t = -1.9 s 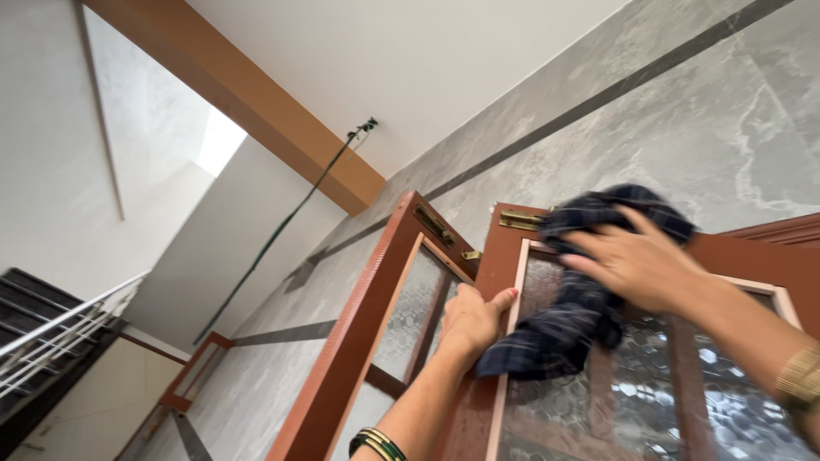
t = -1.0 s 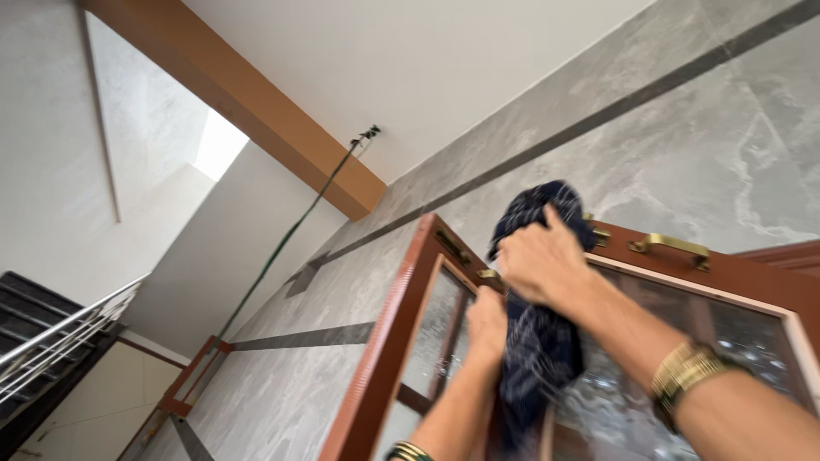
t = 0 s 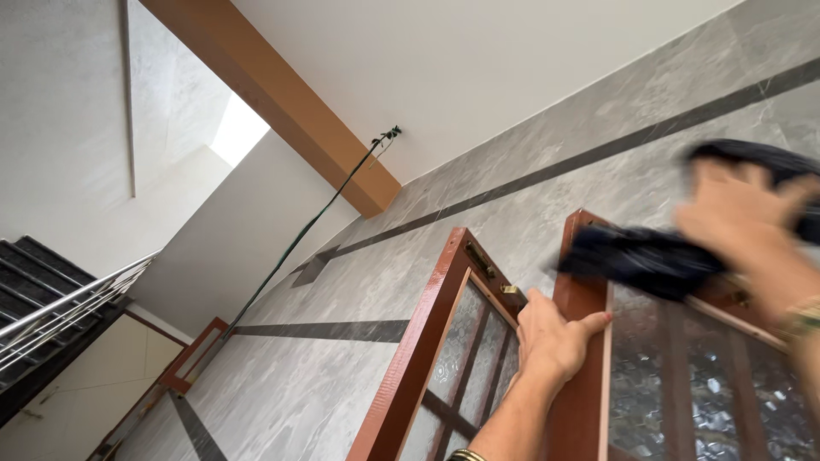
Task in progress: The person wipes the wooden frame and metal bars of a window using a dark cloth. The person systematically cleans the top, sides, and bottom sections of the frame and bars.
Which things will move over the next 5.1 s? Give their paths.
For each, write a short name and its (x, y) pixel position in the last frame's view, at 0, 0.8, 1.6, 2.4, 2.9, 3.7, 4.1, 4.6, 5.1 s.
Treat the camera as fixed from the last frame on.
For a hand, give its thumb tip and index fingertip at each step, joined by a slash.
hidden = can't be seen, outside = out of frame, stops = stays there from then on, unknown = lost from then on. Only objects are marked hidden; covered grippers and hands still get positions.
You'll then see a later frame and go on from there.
dark plaid cloth: (685, 243) (798, 459) (623, 368) (730, 411) outside (776, 303) (744, 324) (714, 237) (628, 244)
wooden window shutter with patterned glass: (685, 371) (681, 447) (682, 379) (671, 407) (696, 409) (675, 367) (681, 379) (664, 359) (641, 332)
left hand: (609, 314)/(549, 306) (692, 353)/(640, 328) (563, 344)/(529, 343) (557, 325)/(531, 346) (578, 281)/(532, 307) (557, 272)/(529, 296) (558, 266)/(526, 291) (562, 257)/(532, 286) (573, 251)/(547, 285)
right hand: (694, 216)/(710, 178) (769, 353)/(721, 328) (570, 305)/(586, 263) (705, 360)/(709, 304) outside/(809, 287) (712, 263)/(710, 268) (708, 274)/(704, 279) (676, 225)/(677, 225) (574, 198)/(569, 200)

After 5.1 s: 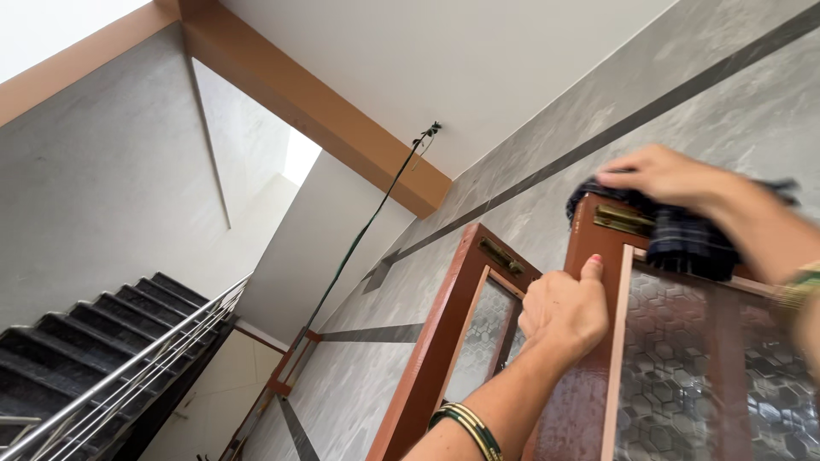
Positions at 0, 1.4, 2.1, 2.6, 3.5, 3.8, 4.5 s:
dark plaid cloth: (682, 230) (714, 255) (686, 325) (651, 351) outside outside outside
wooden window shutter with patterned glass: (692, 359) (718, 362) (724, 396) outside outside outside outside
left hand: (592, 259)/(569, 298) (605, 250)/(575, 293) (614, 264)/(584, 293) (553, 260)/(559, 287) (605, 426)/(594, 413) (517, 371)/(568, 393) (447, 385)/(533, 416)
right hand: (604, 183)/(599, 184) (633, 194)/(593, 176) (618, 217)/(585, 203) (616, 279)/(600, 256) outside/(751, 448) outside/(590, 426) outside/(506, 417)

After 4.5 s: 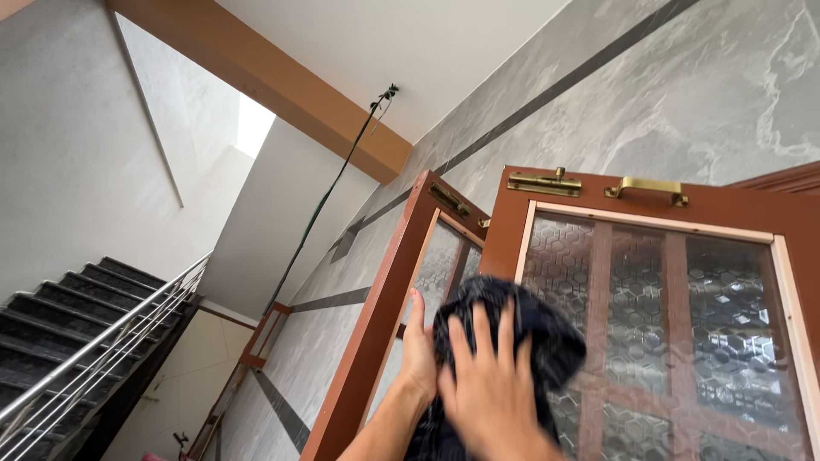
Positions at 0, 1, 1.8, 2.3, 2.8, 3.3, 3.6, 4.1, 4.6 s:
dark plaid cloth: (502, 343) (510, 346) (466, 399) (488, 449) outside outside outside outside outside
wooden window shutter with patterned glass: (641, 333) (612, 381) (645, 395) (647, 426) outside outside outside outside outside
left hand: (411, 292)/(483, 309) (389, 364)/(458, 402) (403, 392)/(457, 406) (391, 386)/(462, 420) (392, 412)/(456, 454) outside outside outside outside
right hand: (449, 359)/(459, 308) (470, 290)/(473, 269) (456, 345)/(483, 299) (453, 383)/(491, 338) outside outside outside outside outside

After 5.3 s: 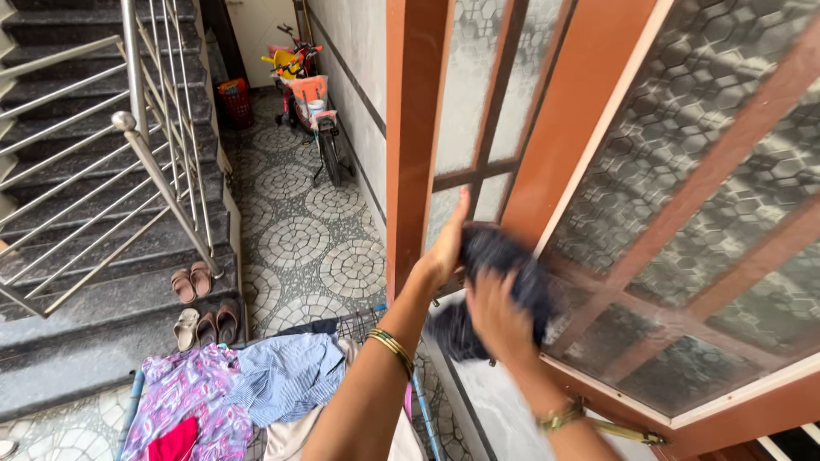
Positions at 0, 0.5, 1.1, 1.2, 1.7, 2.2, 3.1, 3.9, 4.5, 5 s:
dark plaid cloth: (493, 292) (499, 297) (501, 375) (508, 383) (495, 372) (474, 373) outside (469, 405) (455, 404) (528, 399)
wooden window shutter with patterned glass: (685, 218) (687, 241) (676, 247) (675, 250) (670, 258) (659, 261) (638, 263) (638, 273) (645, 277) (647, 276)
left hand: (459, 194)/(498, 233) (485, 214)/(500, 234) (494, 246)/(507, 257) (493, 245)/(506, 256) (490, 251)/(502, 256) (487, 252)/(495, 253) (474, 253)/(488, 254) stops
right hand: (468, 284)/(488, 267) (490, 301)/(502, 278) (506, 380)/(504, 368) (519, 391)/(507, 363) (505, 394)/(486, 369) (489, 383)/(474, 372) (509, 446)/(499, 432) (485, 391)/(480, 381) (480, 398)/(478, 385) (493, 376)/(496, 345)

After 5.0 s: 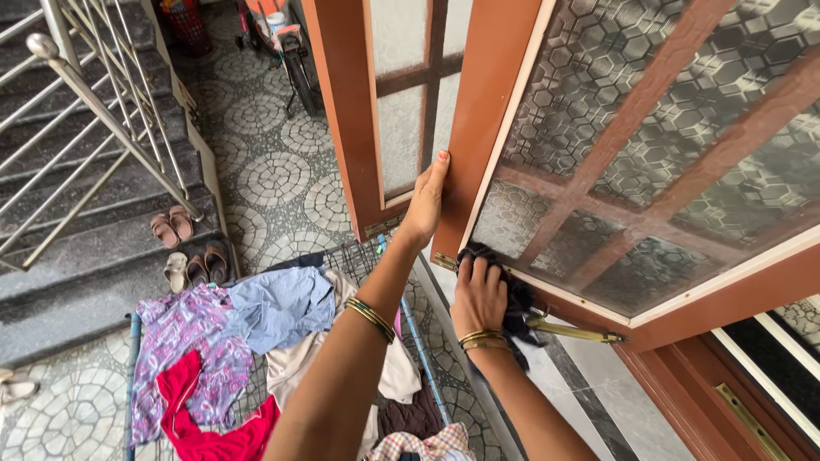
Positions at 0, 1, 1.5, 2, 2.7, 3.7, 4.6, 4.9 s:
dark plaid cloth: (502, 297) (570, 359) (602, 354) (539, 343) (545, 341) (521, 331) (545, 351) (531, 308)
wooden window shutter with patterned glass: (628, 160) (648, 160) (645, 154) (652, 156) (651, 160) (660, 148) (660, 148) (673, 142)
left hand: (442, 152)/(459, 150) (438, 176)/(448, 169) (435, 183)/(447, 173) (436, 185)/(450, 176) (441, 184)/(456, 175) (503, 299)/(514, 309) (447, 239)/(426, 219) (451, 210)/(450, 200)
right hand: (468, 279)/(470, 249) (561, 335)/(582, 316) (600, 352)/(628, 310) (552, 331)/(570, 288) (563, 326)/(564, 283) (544, 346)/(551, 319) (561, 306)/(567, 280) (474, 263)/(476, 244)

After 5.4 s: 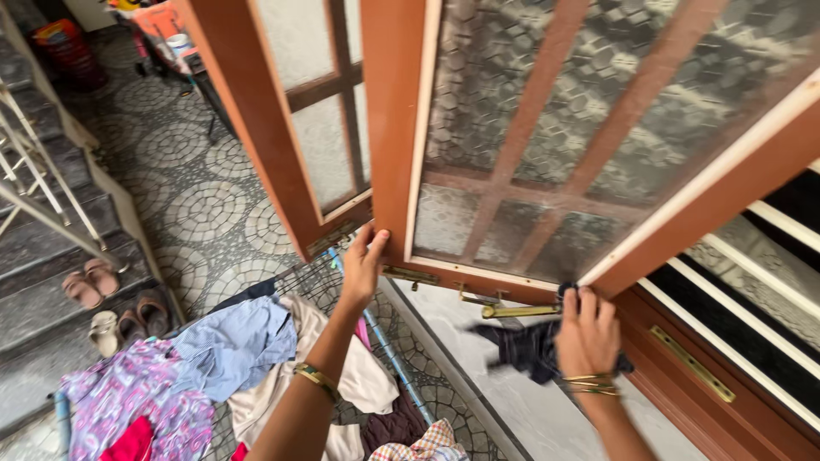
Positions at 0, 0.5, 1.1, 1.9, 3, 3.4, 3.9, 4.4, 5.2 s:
dark plaid cloth: (538, 346) (527, 326) (547, 321) (565, 275) (609, 350) (533, 356) (563, 355) (539, 323) (560, 363)
wooden window shutter with patterned glass: (557, 147) (547, 136) (558, 125) (561, 81) (567, 147) stops
brass window stay arm: (523, 311) (523, 311) (523, 311) (523, 311) (522, 315) (535, 326) (562, 335) (559, 346) (635, 365)
left hand: (384, 233)/(386, 224) (380, 233)/(383, 225) (379, 233)/(383, 227) (375, 234)/(379, 229) (482, 319)/(479, 322) (507, 326)/(506, 336) (543, 351)/(537, 375) (555, 357)/(545, 366) (483, 327)/(476, 318)
right hand: (564, 315)/(563, 289) (547, 316)/(571, 283) (541, 309)/(570, 280) (547, 273)/(602, 256) (562, 323)/(570, 302) (566, 330)/(561, 305) (599, 343)/(577, 334) (561, 304)/(551, 306) (570, 359)/(591, 339)

